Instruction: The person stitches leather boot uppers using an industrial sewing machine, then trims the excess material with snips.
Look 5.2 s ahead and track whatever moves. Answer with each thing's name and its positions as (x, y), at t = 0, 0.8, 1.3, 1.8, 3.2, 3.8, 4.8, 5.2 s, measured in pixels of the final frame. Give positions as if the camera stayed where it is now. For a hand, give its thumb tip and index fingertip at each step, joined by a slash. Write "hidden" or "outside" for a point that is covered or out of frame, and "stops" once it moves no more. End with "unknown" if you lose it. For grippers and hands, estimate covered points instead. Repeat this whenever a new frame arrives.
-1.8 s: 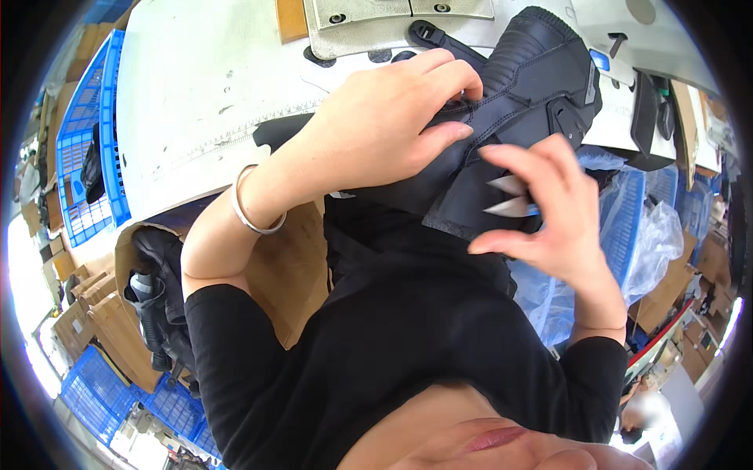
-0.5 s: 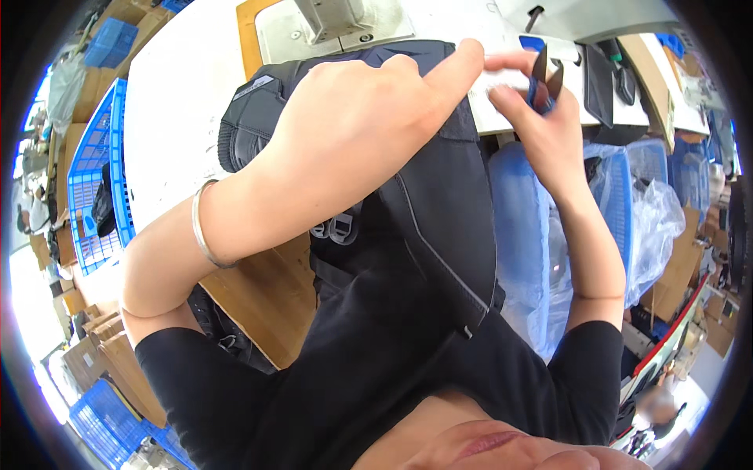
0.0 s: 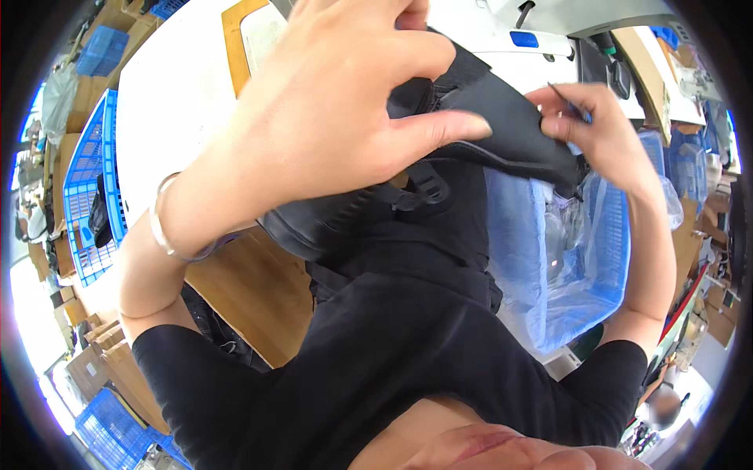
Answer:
black leather boot upper: (412, 135) (379, 168) (370, 171) (364, 169) (361, 170) (366, 168) (363, 164) (359, 163)
blue-handled thread snips: (571, 106) (456, 112) (462, 112) (468, 108) (460, 115) (469, 125) (466, 123) (463, 123)
left hand: (459, 102)/(398, 78) (342, 39)/(378, 114) (327, 40)/(379, 111) (328, 33)/(383, 109) (334, 37)/(378, 108) (346, 32)/(382, 107) (327, 42)/(368, 124) (329, 41)/(368, 125)
right hand: (545, 125)/(527, 99) (461, 124)/(444, 86) (467, 124)/(454, 97) (470, 124)/(461, 91) (468, 127)/(452, 99) (467, 142)/(458, 114) (465, 142)/(469, 114) (462, 140)/(469, 115)

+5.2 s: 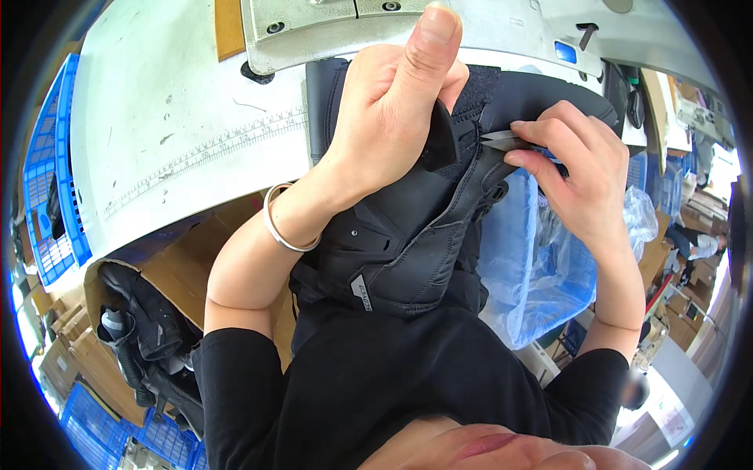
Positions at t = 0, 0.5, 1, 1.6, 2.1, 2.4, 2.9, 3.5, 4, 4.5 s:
black leather boot upper: (420, 186) (420, 185) (425, 184) (420, 183) (422, 181) (420, 182) (419, 183) (419, 185) (426, 185) (424, 160)
blue-handled thread snips: (518, 141) (512, 133) (520, 132) (490, 178) (524, 166) (525, 155) (516, 158) (516, 157) (585, 148) (532, 143)
left hand: (433, 1)/(419, 124) outside/(420, 125) (414, 8)/(415, 122) (423, 2)/(419, 117) outside/(412, 111) outside/(425, 116) (425, 9)/(419, 115) (421, 13)/(420, 115) (479, 82)/(466, 78) (509, 75)/(460, 52)
right hand: (512, 158)/(529, 135) (507, 148)/(526, 128) (510, 165)/(515, 113) (497, 158)/(496, 142) (515, 188)/(529, 148) (524, 173)/(537, 139) (518, 173)/(527, 151) (520, 172)/(530, 152) (558, 155)/(579, 129) (511, 151)/(544, 122)

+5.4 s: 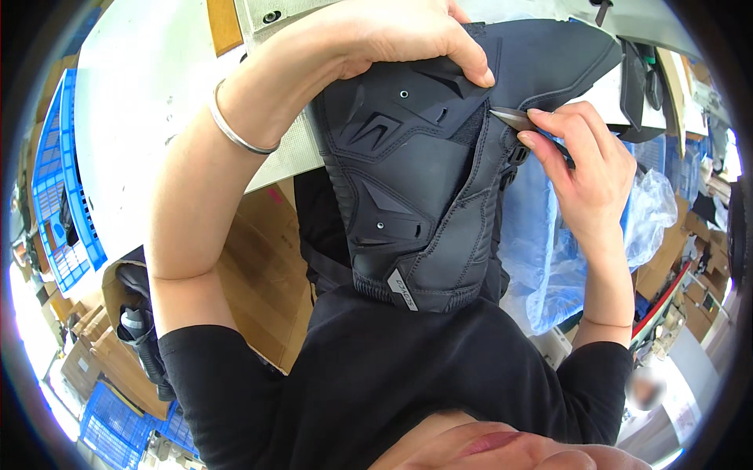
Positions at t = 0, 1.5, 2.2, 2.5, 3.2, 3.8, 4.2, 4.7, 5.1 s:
black leather boot upper: (429, 147) (435, 139) (148, 277) (213, 371) hidden hidden (186, 361) stops
blue-handled thread snips: (526, 122) (617, 93) (568, 22) (566, 34) (592, 53) (605, 54) stops
black leather boot upper: hidden (74, 212) (74, 212) (74, 212) hidden hidden (72, 210) (93, 182) (100, 176)
left hand: (489, 78)/(467, 76) (516, 64)/(473, 38) (113, 364)/(113, 347) (181, 423)/(179, 409) (145, 312)/(137, 309) (102, 268)/(97, 273) (72, 231)/(69, 241) (86, 197)/(83, 201) (81, 197)/(85, 202)
right hand: (524, 135)/(539, 116) (614, 91)/(623, 74) (559, 21)/(563, 7) (561, 41)/(566, 22) (584, 55)/(589, 33) (500, 106)/(492, 89) (345, 171)/(299, 150) (206, 227)/(167, 232) (207, 229)/(177, 236)

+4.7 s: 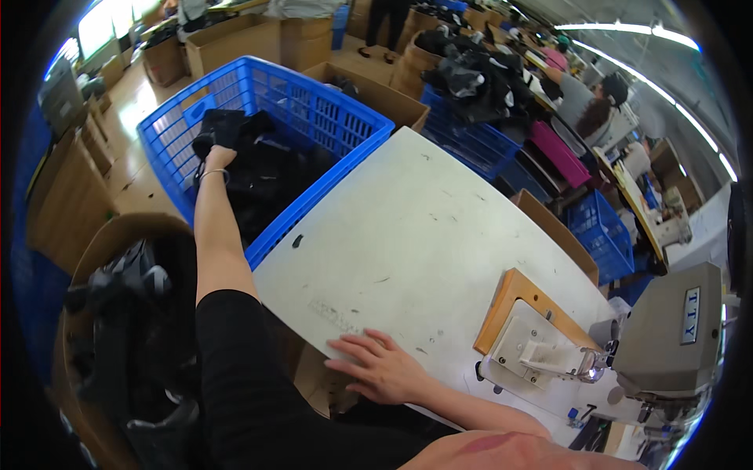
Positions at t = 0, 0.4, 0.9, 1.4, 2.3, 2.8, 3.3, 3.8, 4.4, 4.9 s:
black leather boot upper: (245, 153) (249, 158) (249, 142) (387, 250) (436, 423) (465, 443) (466, 407) (473, 421) (479, 421) (463, 437)
left hand: (236, 153)/(230, 146) (234, 144)/(225, 145) (222, 95)/(221, 93) (301, 303)/(311, 299) (469, 405)/(470, 392) (499, 428)/(496, 420) (503, 371)/(495, 369) (518, 393)/(505, 386) (496, 397)/(479, 387) (506, 407)/(496, 400)
right hand: (353, 385)/(331, 358) (352, 387)/(330, 365) (352, 382)/(332, 364) (456, 343)/(494, 328) (482, 457)/(486, 450) (503, 412)/(511, 389) (534, 421)/(535, 409) (530, 425)/(524, 420) (469, 449)/(476, 448) outside/(517, 429)

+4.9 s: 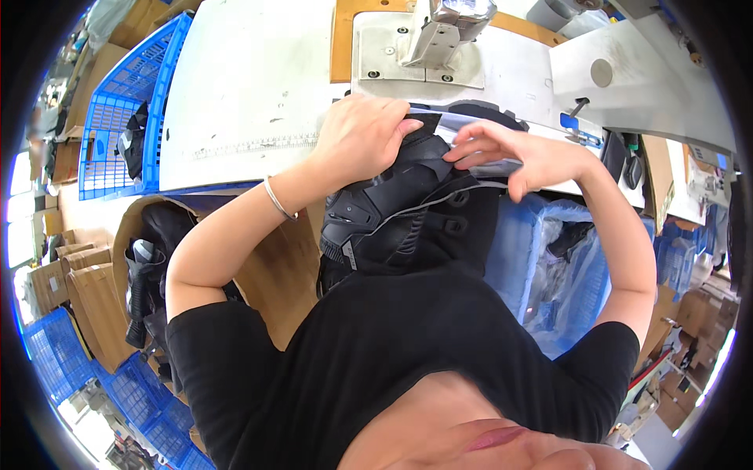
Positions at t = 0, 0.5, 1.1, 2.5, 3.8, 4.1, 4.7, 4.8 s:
black leather boot upper: (400, 188) (396, 189) (394, 190) (384, 108) (373, 107) (368, 104) (383, 114) (384, 116)
left hand: (412, 123)/(392, 122) (418, 115)/(395, 118) (420, 109)/(401, 116) outside outside outside outside outside
right hand: (494, 204)/(451, 147) (471, 170)/(469, 148) (465, 117)/(470, 109) (486, 12)/outside (484, 52)/(449, 34) (479, 55)/(444, 32) (488, 18)/(485, 10) (494, 20)/(494, 11)

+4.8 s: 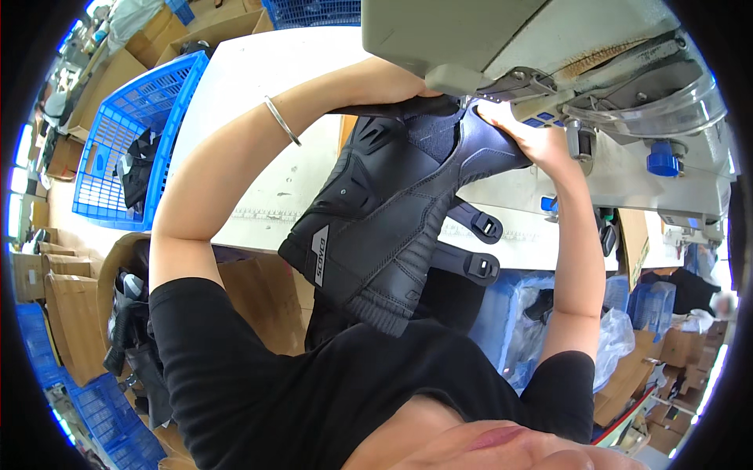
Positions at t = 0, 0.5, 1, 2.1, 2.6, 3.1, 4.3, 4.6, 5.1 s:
black leather boot upper: (386, 206) (395, 218) (384, 204) (365, 185) (365, 183) (365, 182) (372, 185) (365, 182) (364, 181)
left hand: (441, 94)/(445, 75) (441, 108)/(441, 87) (443, 89)/(444, 72) (454, 73)/(457, 61) (455, 74)/(457, 63) (472, 69)/(474, 58) (457, 72)/(459, 63) (461, 72)/(463, 64) (463, 65)/(464, 58)
right hand: (493, 116)/(493, 105) (498, 113)/(488, 94) (482, 106)/(489, 88) (464, 165)/(458, 137) (475, 162)/(464, 136) (478, 160)/(460, 136) (481, 156)/(463, 129) stops

